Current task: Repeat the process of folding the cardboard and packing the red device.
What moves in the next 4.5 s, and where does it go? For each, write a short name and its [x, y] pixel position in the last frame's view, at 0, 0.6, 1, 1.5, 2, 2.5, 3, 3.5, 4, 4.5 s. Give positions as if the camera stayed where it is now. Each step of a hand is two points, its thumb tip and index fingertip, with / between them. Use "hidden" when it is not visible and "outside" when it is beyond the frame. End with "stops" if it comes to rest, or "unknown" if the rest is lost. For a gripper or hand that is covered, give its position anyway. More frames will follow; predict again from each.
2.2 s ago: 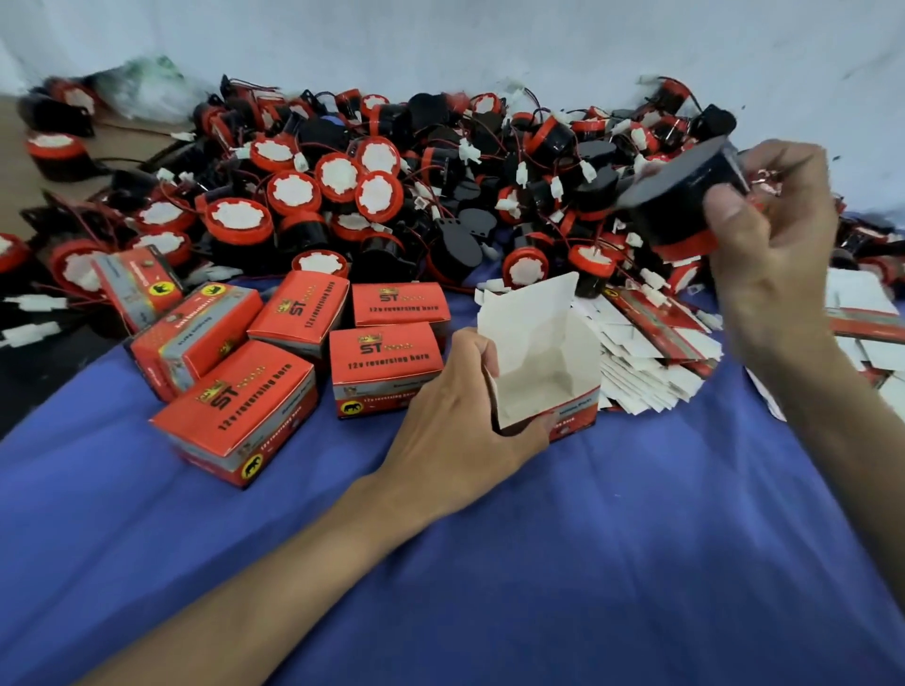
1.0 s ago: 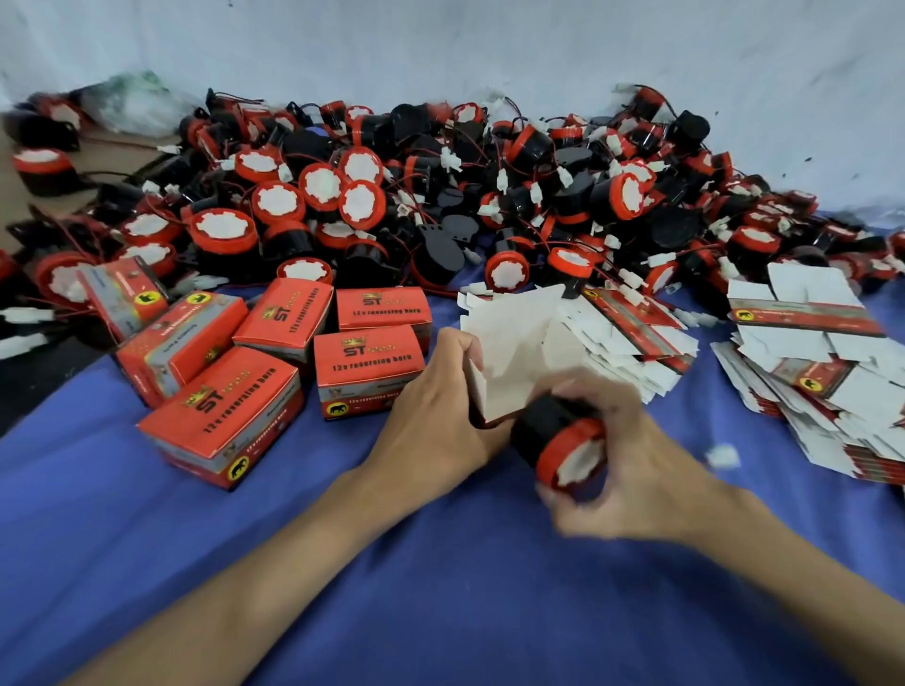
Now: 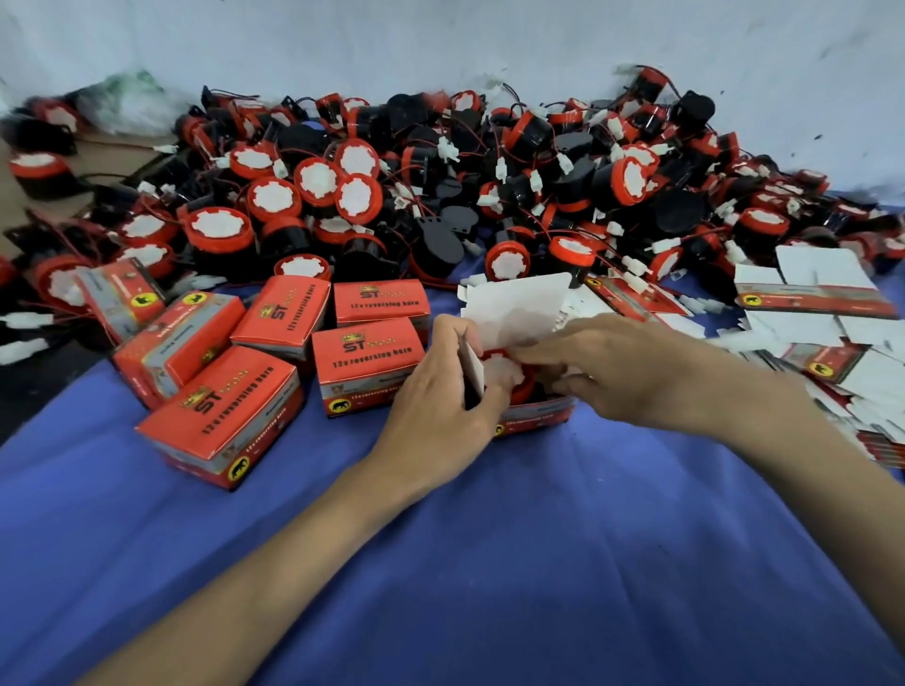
red cardboard horn box: [523, 396] [527, 399] [511, 384] [514, 380] [516, 384] stops
left hand: [516, 366]/[480, 357] [535, 378]/[479, 328] [539, 394]/[484, 320] [551, 424]/[504, 338] [535, 431]/[508, 338] [539, 429]/[504, 346] [540, 432]/[501, 350] [549, 434]/[508, 351] stops
right hand: [553, 371]/[492, 349] [510, 321]/[517, 325] [503, 357]/[475, 339] [492, 393]/[480, 373] [491, 386]/[485, 373] [501, 380]/[489, 339] [503, 382]/[482, 327] [499, 397]/[516, 399] [501, 370]/[502, 387] [502, 398]/[513, 416]

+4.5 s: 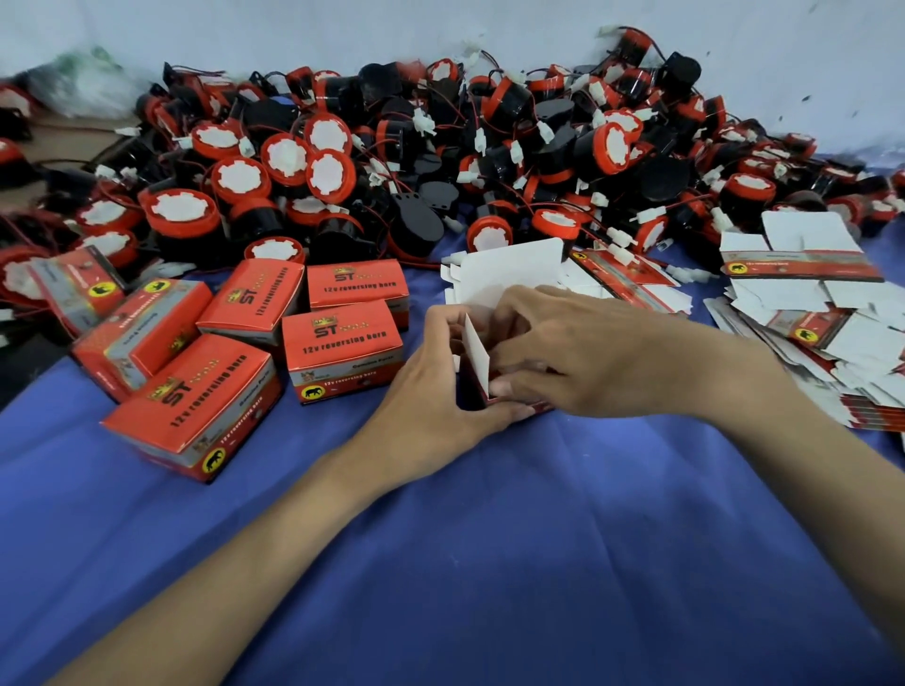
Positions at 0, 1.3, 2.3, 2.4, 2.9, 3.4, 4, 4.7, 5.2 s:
red cardboard horn box: [495, 368] [506, 391] [500, 385] [500, 387] [503, 386] [507, 388] [507, 387] [459, 377] [379, 440]
left hand: [538, 412]/[493, 325] [484, 340]/[493, 320] [513, 379]/[512, 318] [510, 381]/[512, 321] [508, 384]/[512, 331] [517, 392]/[516, 340] [514, 386]/[516, 327] [478, 379]/[456, 357] [463, 389]/[434, 380]
right hand: [482, 377]/[495, 395] [570, 332]/[581, 260] [535, 369]/[527, 322] [535, 371]/[525, 326] [534, 389]/[529, 333] [540, 383]/[560, 349] [530, 389]/[530, 355] [551, 302]/[593, 301] [622, 235]/[626, 255]

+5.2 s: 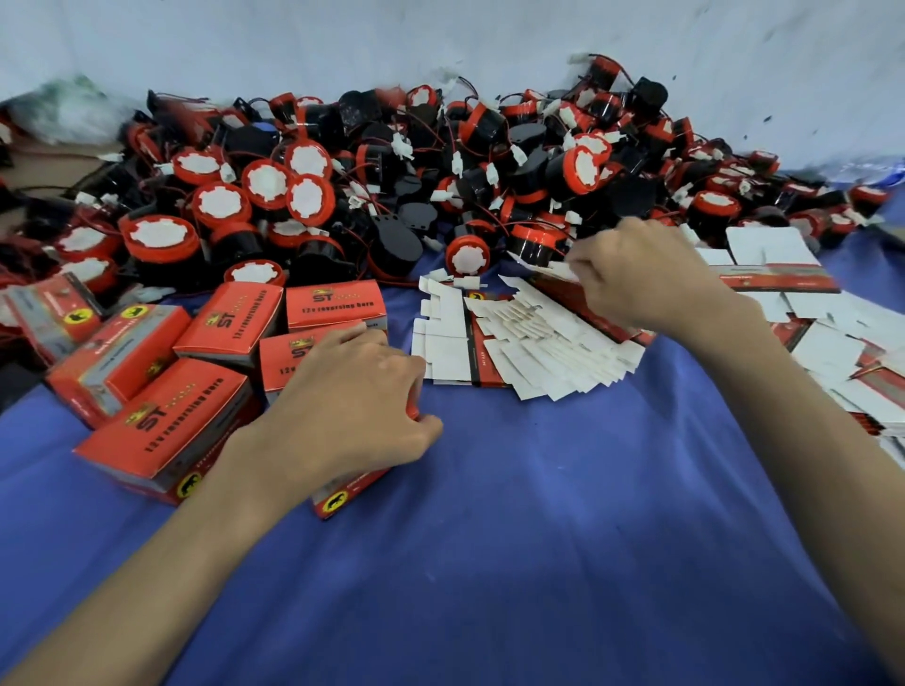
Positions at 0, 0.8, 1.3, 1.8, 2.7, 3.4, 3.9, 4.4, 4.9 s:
red cardboard horn box: [353, 460] [246, 454] stops
red cardboard horn box: [587, 297] [523, 295] [518, 339] [519, 352] [516, 335] [471, 343] [484, 347] [533, 323] [526, 327]
left hand: [439, 407]/[411, 398] [468, 272]/[426, 225] [477, 439]/[459, 294] [515, 374]/[467, 308] [476, 373]/[490, 320] [458, 357]/[469, 304] [470, 351]/[470, 307] [469, 366]/[504, 310] [459, 375]/[504, 322]
right hand: [589, 253]/[594, 272] [559, 199]/[562, 245] [537, 253]/[528, 267] [519, 283]/[515, 287] [602, 264]/[561, 277] [524, 325]/[520, 297] [534, 322]/[541, 308] [569, 300]/[567, 298] [561, 299]/[535, 319]

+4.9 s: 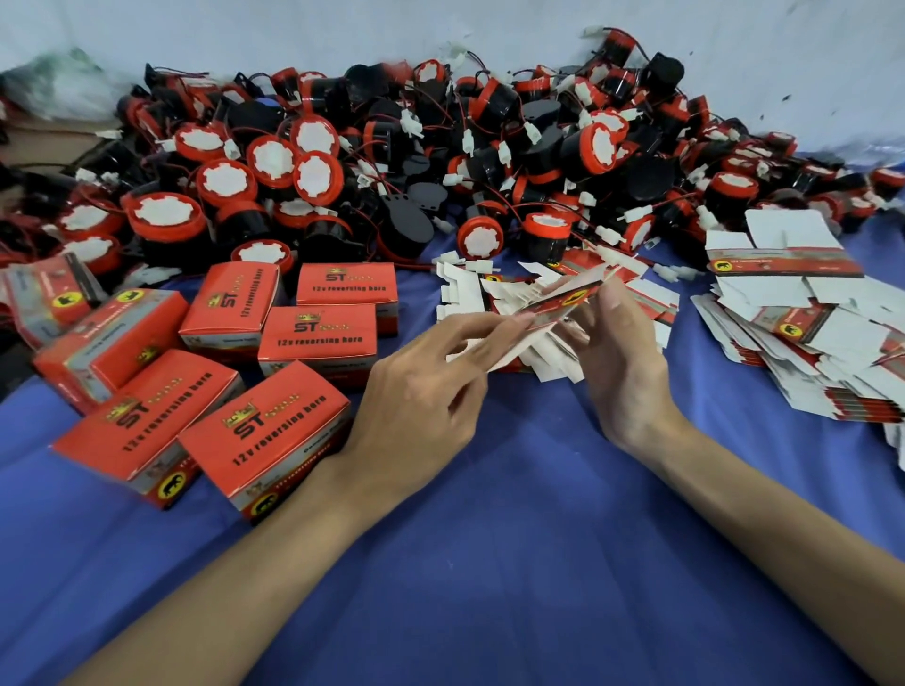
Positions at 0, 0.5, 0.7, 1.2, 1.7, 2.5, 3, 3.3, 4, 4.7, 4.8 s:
red cardboard horn box: [554, 307] [552, 313] [542, 322] [530, 346] [512, 337] [506, 345] [515, 366] [516, 389] [516, 389] [522, 402] [517, 401]
left hand: [476, 357]/[525, 303] [483, 352]/[504, 307] [500, 354]/[488, 291] [506, 351]/[495, 283] [527, 370]/[480, 280] [533, 359]/[466, 271] [522, 372]/[496, 307] [552, 437]/[512, 423] unknown
right hand: [585, 279]/[555, 300] [615, 273]/[537, 312] [601, 275]/[544, 302] [564, 312]/[525, 344] [538, 347]/[577, 389] unknown

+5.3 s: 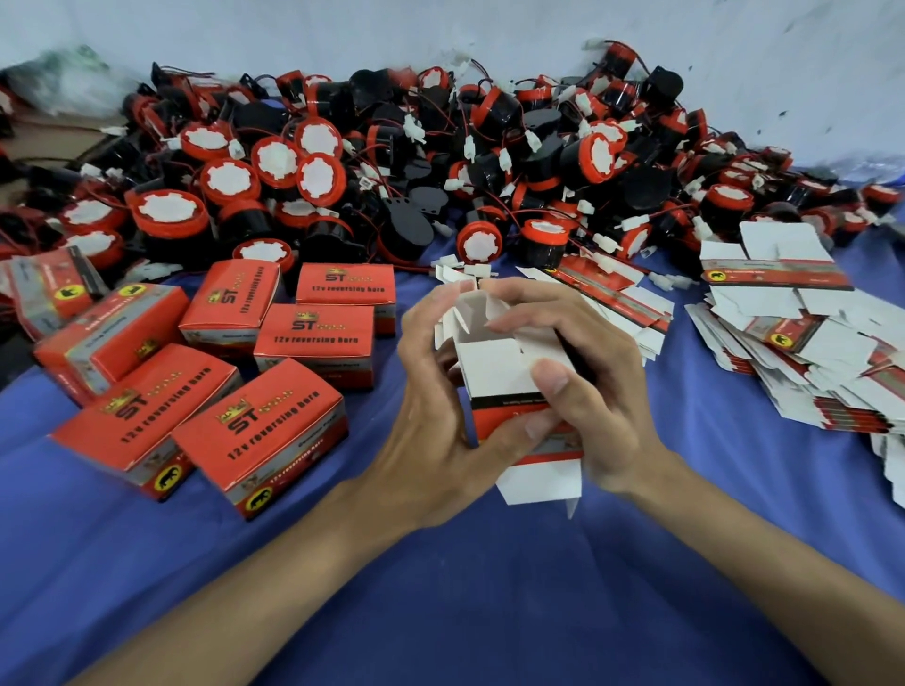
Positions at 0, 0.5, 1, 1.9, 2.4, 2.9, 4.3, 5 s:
left hand: [552, 398]/[465, 277] [549, 387]/[499, 294] [540, 375]/[485, 284] [545, 392]/[517, 340] [547, 397]/[512, 342] [543, 402]/[506, 342] [587, 386]/[478, 309] [489, 341]/[501, 314]
right hand: [529, 345]/[491, 322] [527, 340]/[497, 298] [544, 329]/[510, 306] [520, 352]/[502, 314] [538, 359]/[512, 305] [541, 361]/[525, 296] [528, 351]/[475, 311] [491, 387]/[507, 304]

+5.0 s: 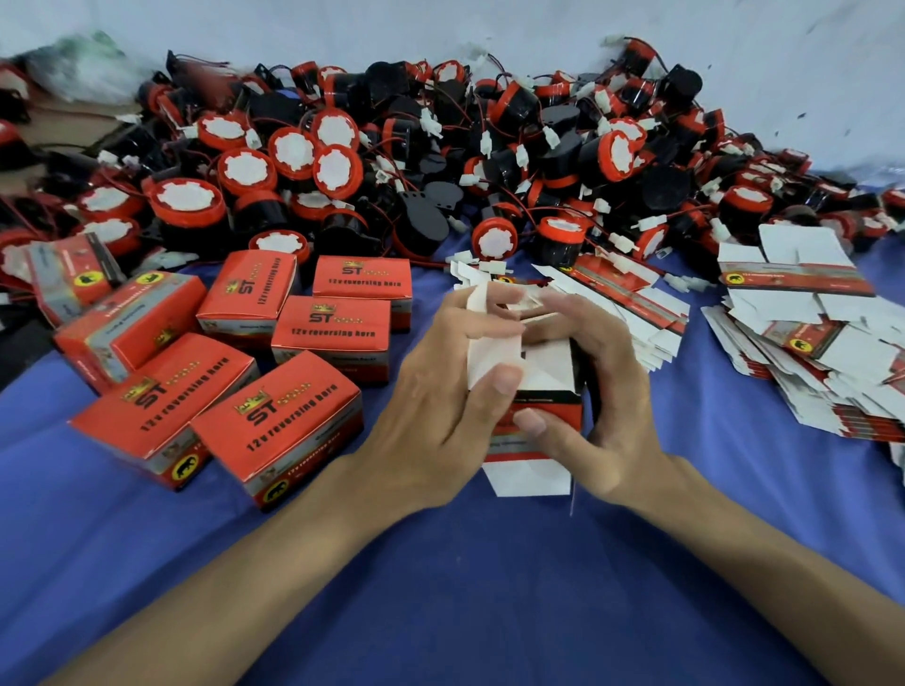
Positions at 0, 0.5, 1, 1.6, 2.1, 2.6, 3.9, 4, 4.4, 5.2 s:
red cardboard horn box: [530, 393] [513, 398] [524, 397] [517, 392] [517, 398] [508, 388] [503, 344] [503, 344] [481, 332] [494, 351]
left hand: [515, 339]/[525, 311] [468, 291]/[521, 286] [538, 338]/[588, 356] [543, 388]/[554, 364] [524, 380]/[553, 365] [516, 380]/[556, 350] [501, 394]/[543, 314] [495, 395]/[540, 318] [467, 383]/[528, 316] [476, 351]/[465, 285]
right hand: [515, 385]/[530, 302] [505, 382]/[498, 354] [506, 413]/[506, 365] [471, 428]/[510, 357] [470, 429]/[501, 364] [472, 418]/[495, 348] [531, 358]/[530, 292] [532, 357]/[529, 292] [525, 355]/[517, 321] [544, 286]/[556, 244]

